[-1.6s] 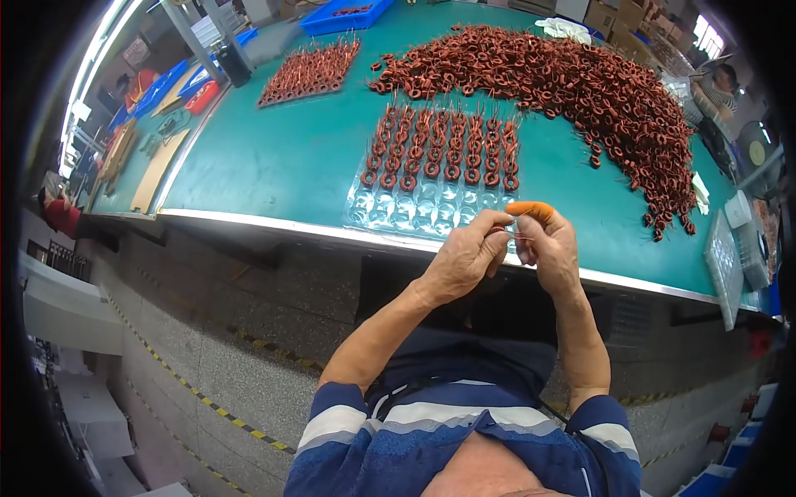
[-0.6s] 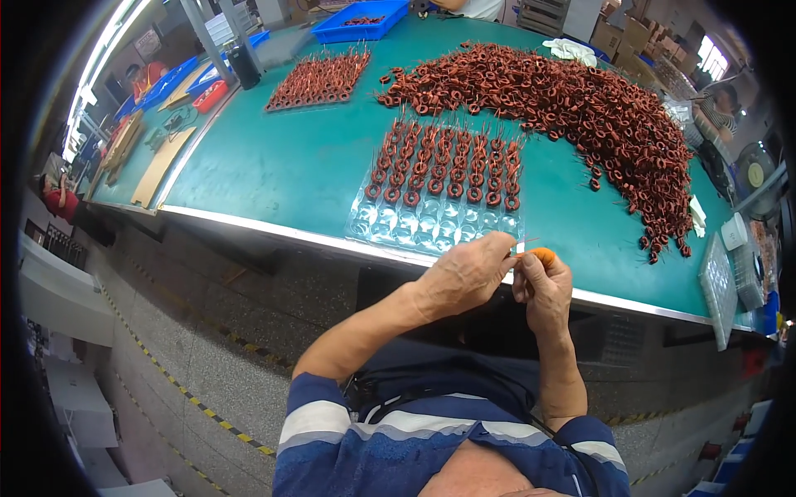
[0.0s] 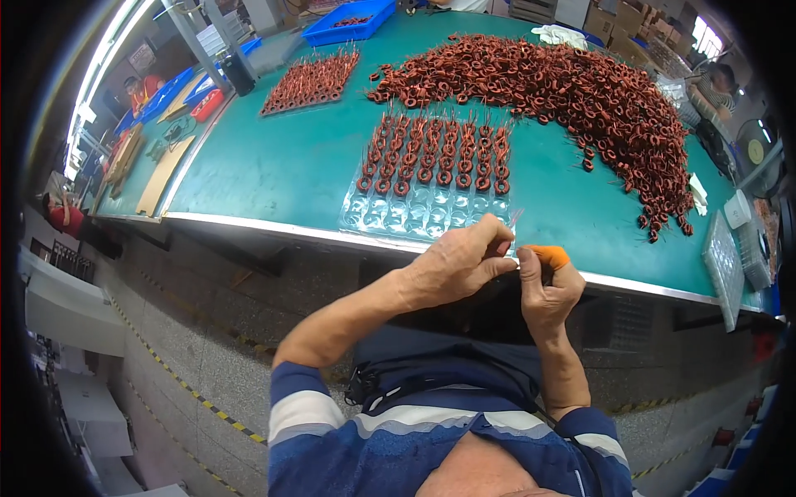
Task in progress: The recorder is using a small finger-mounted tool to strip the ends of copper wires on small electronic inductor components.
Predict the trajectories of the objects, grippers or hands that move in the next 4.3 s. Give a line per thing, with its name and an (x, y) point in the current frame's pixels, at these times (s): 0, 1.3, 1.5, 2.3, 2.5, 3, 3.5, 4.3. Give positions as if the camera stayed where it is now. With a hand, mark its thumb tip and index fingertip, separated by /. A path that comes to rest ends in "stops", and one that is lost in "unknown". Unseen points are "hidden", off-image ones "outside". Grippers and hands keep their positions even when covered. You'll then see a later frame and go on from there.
copper wire ring inductor: (502, 247) (418, 192) stops
copper wire ring inductor: hidden hidden hidden hidden (547, 189) (506, 238) (496, 244) (478, 244)
left hand: (508, 264)/(500, 238) (378, 206)/(370, 193) (377, 205)/(371, 193) (382, 220)/(385, 212) (458, 220)/(463, 203) (505, 239)/(514, 239) (499, 235)/(506, 242) (481, 252)/(485, 235)
right hand: (519, 250)/(523, 250) (428, 183)/(431, 176) (419, 176)/(429, 164) (581, 163)/(581, 162) (572, 169)/(560, 170) (520, 224)/(510, 222) (522, 250)/(522, 235) (523, 237)/(507, 249)

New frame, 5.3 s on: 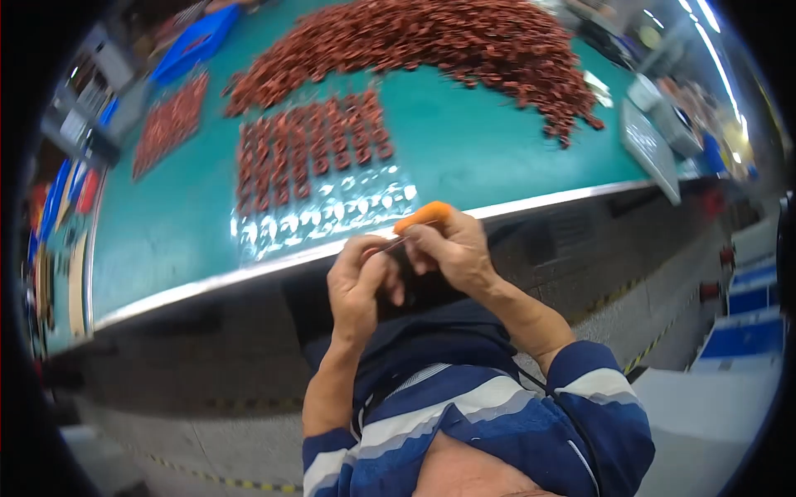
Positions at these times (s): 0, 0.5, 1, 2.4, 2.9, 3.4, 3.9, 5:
copper wire ring inductor: (374, 255) (405, 222) (421, 234) (352, 241) (333, 180) (323, 180) stops
left hand: (382, 252)/(391, 240) (407, 238)/(408, 208) (418, 256)/(422, 229) (358, 242)/(355, 225) (264, 241)/(247, 227) (252, 248)/(252, 231) (232, 255)/(232, 243) (374, 175)/(370, 161)
right hand: (415, 221)/(403, 223) (415, 213)/(410, 228) (431, 219)/(424, 234) (361, 223)/(366, 227) (327, 173)/(339, 161) (419, 159)/(429, 131) (386, 173)/(381, 141) (458, 71)/(451, 67)

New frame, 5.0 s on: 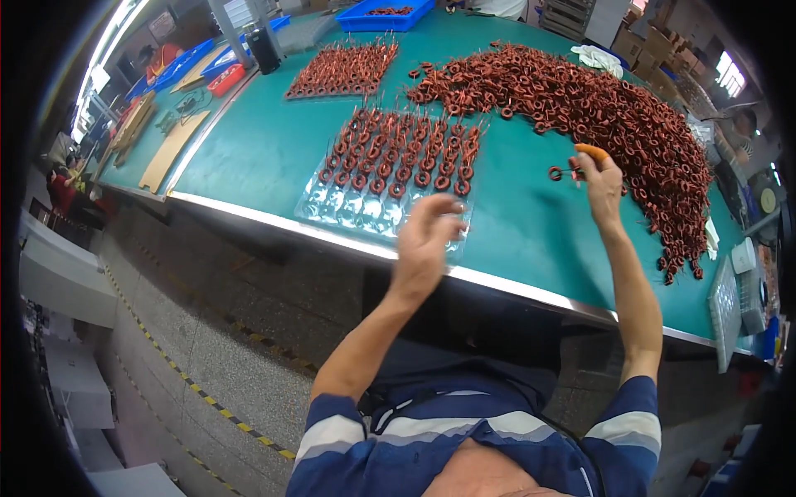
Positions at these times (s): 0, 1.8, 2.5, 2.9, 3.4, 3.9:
copper wire ring inductor: (556, 174) (532, 196) (548, 201) (531, 184) (518, 179) (527, 185)
left hand: (450, 213)/(454, 198) (536, 176)/(540, 185) (554, 190)/(557, 200) (532, 174)/(542, 184) (534, 184)/(532, 173) (542, 192)/(537, 184)
right hand: (583, 153)/(578, 146) (553, 209)/(557, 172) (565, 184)/(555, 183) (559, 177)/(551, 178) (567, 176)/(549, 180) (566, 175)/(552, 183)

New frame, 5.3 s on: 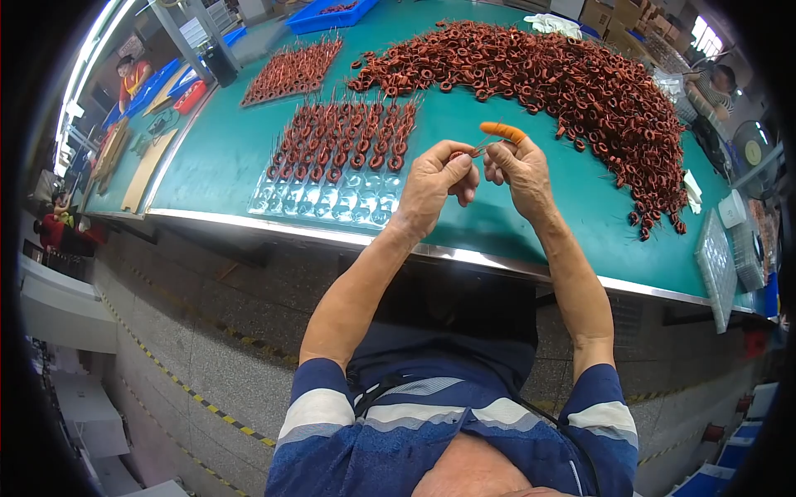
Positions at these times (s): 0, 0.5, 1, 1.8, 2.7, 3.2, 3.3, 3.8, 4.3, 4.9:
copper wire ring inductor: (459, 158) (466, 163) (470, 154) (462, 163) (407, 144) (353, 177) stops
copper wire ring inductor: hidden hidden hidden hidden hidden hidden hidden hidden (501, 160) (478, 196)
left hand: (467, 156)/(478, 157) (468, 157)/(477, 160) (471, 158)/(466, 147) (464, 155)/(471, 148) (461, 201)/(455, 187) (474, 221)/(473, 206) (473, 223)/(472, 208) (479, 222)/(477, 209) (463, 172)/(465, 163) (479, 185)/(480, 191)
right hand: (492, 144)/(483, 141) (493, 140)/(483, 136) (485, 143)/(482, 158) (480, 145)/(475, 143) (423, 126)/(419, 119) (383, 127)/(383, 113) (424, 99)/(425, 89) (478, 109)/(483, 100) (486, 161)/(490, 146) (500, 175)/(497, 166)

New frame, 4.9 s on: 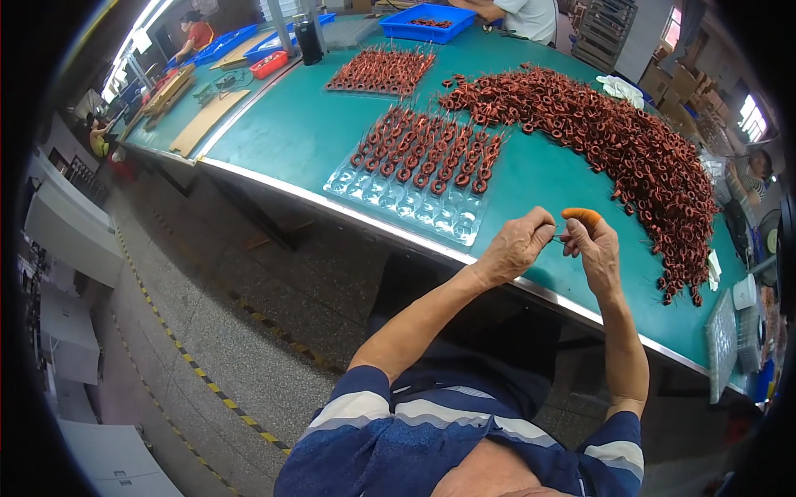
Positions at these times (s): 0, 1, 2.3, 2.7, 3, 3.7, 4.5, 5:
copper wire ring inductor: (547, 235) (553, 242) (532, 255) (517, 254) (517, 251) (515, 241) (521, 251) (529, 250)
left hand: (553, 226)/(550, 231) (558, 227)/(564, 237) (529, 232)/(537, 260) (527, 252)/(533, 255) (522, 249)/(525, 261) (527, 244)/(524, 233) (522, 271)/(524, 252) (534, 249)/(538, 244)
right hand: (571, 221)/(566, 213) (583, 238)/(584, 234) (555, 235)/(550, 233) (544, 241)/(538, 245) (538, 246)/(537, 243) (549, 243)/(536, 249) (539, 255)/(536, 261) (549, 246)/(542, 238)

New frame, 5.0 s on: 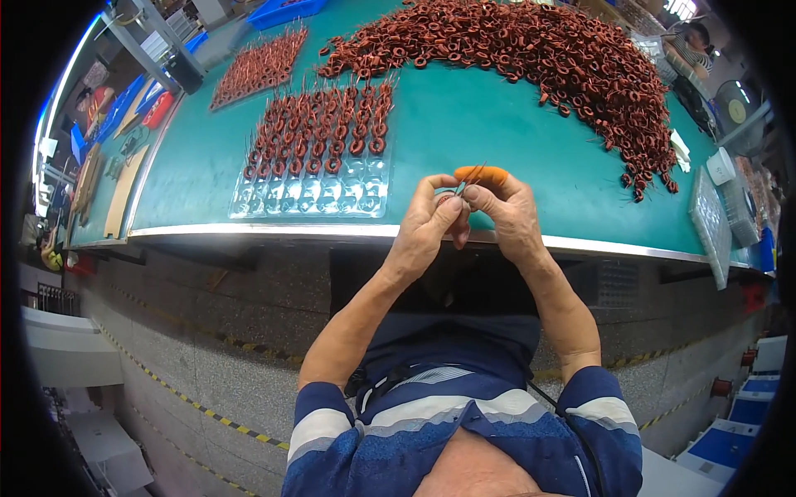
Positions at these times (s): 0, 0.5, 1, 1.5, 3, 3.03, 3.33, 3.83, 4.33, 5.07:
copper wire ring inductor: (449, 199) (443, 198) (439, 199) (442, 201) (439, 197) (439, 197) (449, 193) (353, 158) (349, 164) (349, 164)
left hand: (454, 196)/(459, 187) (454, 195)/(452, 192) (453, 196)/(454, 193) (457, 200)/(463, 192) (458, 200)/(457, 190) (459, 201)/(457, 191) (461, 200)/(456, 177) (472, 209)/(472, 198) (473, 212)/(474, 200) (455, 183)/(459, 173)
right hand: (469, 187)/(461, 179) (470, 186)/(474, 176) (501, 170)/(498, 158) (482, 184)/(475, 176) (501, 183)/(496, 174) (494, 183)/(491, 174) (483, 178)/(478, 173) (362, 140)/(365, 135) (479, 70)/(481, 53) (496, 72)/(491, 58)

